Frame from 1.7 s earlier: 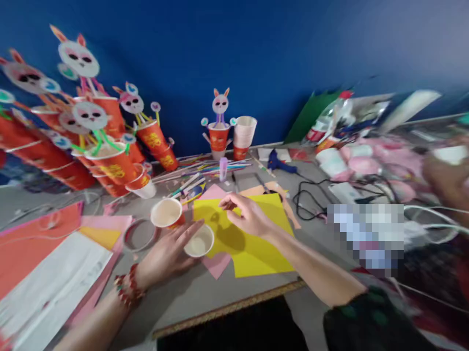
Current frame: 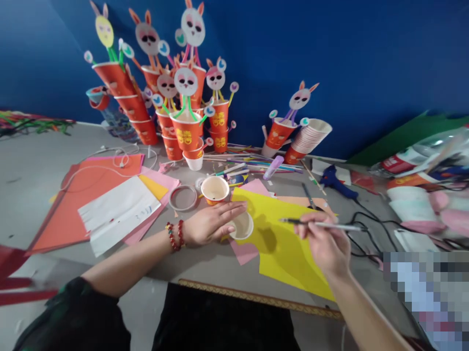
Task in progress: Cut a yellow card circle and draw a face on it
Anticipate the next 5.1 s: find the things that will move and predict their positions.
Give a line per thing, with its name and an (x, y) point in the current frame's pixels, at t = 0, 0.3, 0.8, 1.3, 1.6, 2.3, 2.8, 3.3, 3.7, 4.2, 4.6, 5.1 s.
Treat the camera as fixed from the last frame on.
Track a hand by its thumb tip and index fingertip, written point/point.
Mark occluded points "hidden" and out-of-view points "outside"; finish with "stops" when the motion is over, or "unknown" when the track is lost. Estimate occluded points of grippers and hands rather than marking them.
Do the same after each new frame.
black and white pen: (320, 224) (270, 275) (231, 265) (226, 262) (230, 263) (253, 258) (269, 238) (272, 230) (266, 254) (261, 203) (255, 198) (275, 217)
right hand: (308, 219)/(304, 221) (258, 270)/(250, 268) (229, 259)/(222, 251) (226, 253)/(219, 246) (226, 256)/(222, 251) (247, 258)/(239, 257) (258, 238)/(256, 244) (261, 229)/(256, 232) (259, 252)/(253, 254) (252, 203)/(254, 209) (245, 204)/(247, 207) (266, 216)/(266, 223)

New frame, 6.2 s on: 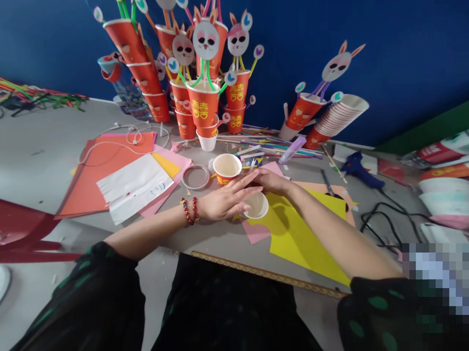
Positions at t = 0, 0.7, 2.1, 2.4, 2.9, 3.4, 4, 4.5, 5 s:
small white paper cup: (256, 206) (255, 205) (253, 204) (256, 177) (332, 179) (339, 166) (343, 164) stops
black and white pen: hidden hidden (338, 202) (358, 206) (366, 182) (376, 162) (326, 164) (299, 174) (299, 174)
left hand: (251, 208)/(267, 189) (250, 209)/(266, 189) (255, 216)/(266, 186) (267, 192)/(260, 139) (280, 208)/(292, 174) (254, 212)/(267, 201) (252, 205)/(260, 206) (249, 204)/(255, 205) (248, 206)/(252, 202)
right hand: (243, 175)/(240, 180) (241, 180)/(235, 184) (335, 197)/(321, 193) (338, 208)/(333, 189) (333, 187)/(353, 166) (340, 171)/(370, 150) (323, 183)/(311, 168) (314, 189)/(301, 182) (303, 188)/(302, 186)

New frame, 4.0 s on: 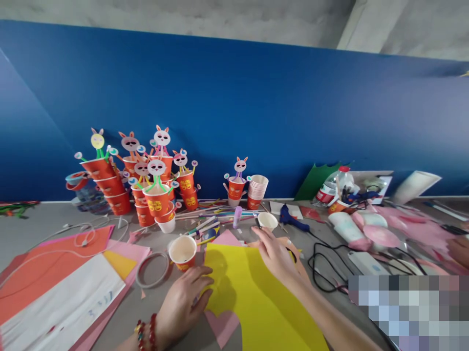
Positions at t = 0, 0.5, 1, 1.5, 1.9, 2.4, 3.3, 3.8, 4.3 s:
black and white pen: (259, 225) (247, 237) (249, 236) (267, 226) (274, 203) (256, 208) stops
left hand: (208, 288)/(217, 286) (207, 288)/(214, 286) (208, 291)/(213, 283) (206, 290)/(212, 281) (207, 291)/(212, 282) (207, 290)/(213, 282) (207, 289)/(210, 274) (208, 297)/(210, 284) (207, 292)/(211, 279)
right hand: (262, 243)/(251, 232) (260, 249)/(250, 245) (255, 249)/(254, 248) (269, 234)/(266, 223) (272, 208)/(271, 207) (264, 223)/(265, 218) (243, 269)/(238, 253) (228, 268)/(226, 244) (221, 262)/(220, 246)

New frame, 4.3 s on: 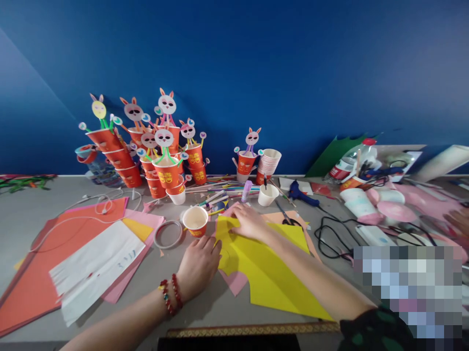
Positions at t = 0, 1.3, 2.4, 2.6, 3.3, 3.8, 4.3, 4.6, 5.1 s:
yellow card sheet: (267, 259) (282, 268) (223, 196) (220, 188) (213, 156) (223, 171) (236, 173) (234, 172) (230, 170)
black-handled scissors: (286, 218) hidden (290, 222) (308, 226) (255, 235) (253, 242) stops
left hand: (218, 254)/(221, 243) (222, 250)/(230, 239) (201, 234)/(218, 234) (205, 237)/(220, 256) (210, 209)/(225, 225) (218, 213)/(232, 222) (224, 218)/(234, 223) (225, 222)/(238, 231) (228, 223)/(241, 243)
right hand: (230, 230)/(230, 217) (248, 217)/(237, 216) (289, 224)/(296, 228) (304, 217)/(306, 223) (256, 244)/(251, 244) (259, 253)/(251, 253) (262, 250)/(249, 251) (259, 249)/(248, 252) (254, 248)/(250, 253)

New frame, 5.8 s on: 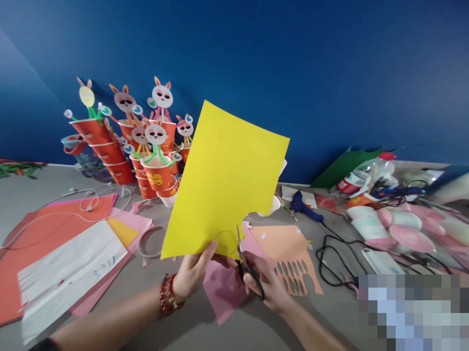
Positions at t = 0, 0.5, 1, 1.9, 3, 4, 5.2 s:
yellow card sheet: (225, 179) (224, 180) (222, 180) (223, 181) (225, 180) (230, 180) (238, 182)
left hand: (221, 242)/(232, 268) (221, 243)/(233, 267) (222, 243)/(233, 265) (219, 241)/(230, 264) (216, 240)/(229, 258) (214, 238)/(225, 253) (212, 237)/(222, 249)
right hand: (246, 276)/(242, 275) (244, 274)/(242, 275) (244, 272)/(243, 275) (244, 271)/(245, 276) (246, 275)/(249, 277) (246, 276)/(253, 276) (243, 276)/(256, 277)

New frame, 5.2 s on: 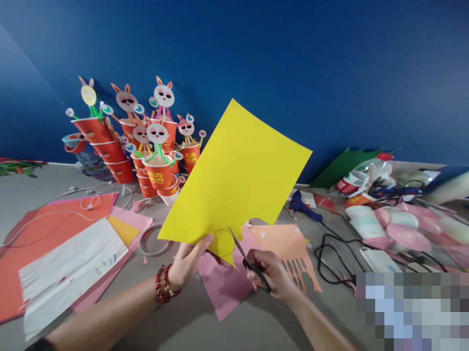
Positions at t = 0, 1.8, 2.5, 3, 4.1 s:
yellow card sheet: (239, 181) hidden (258, 191) (262, 196) (263, 200)

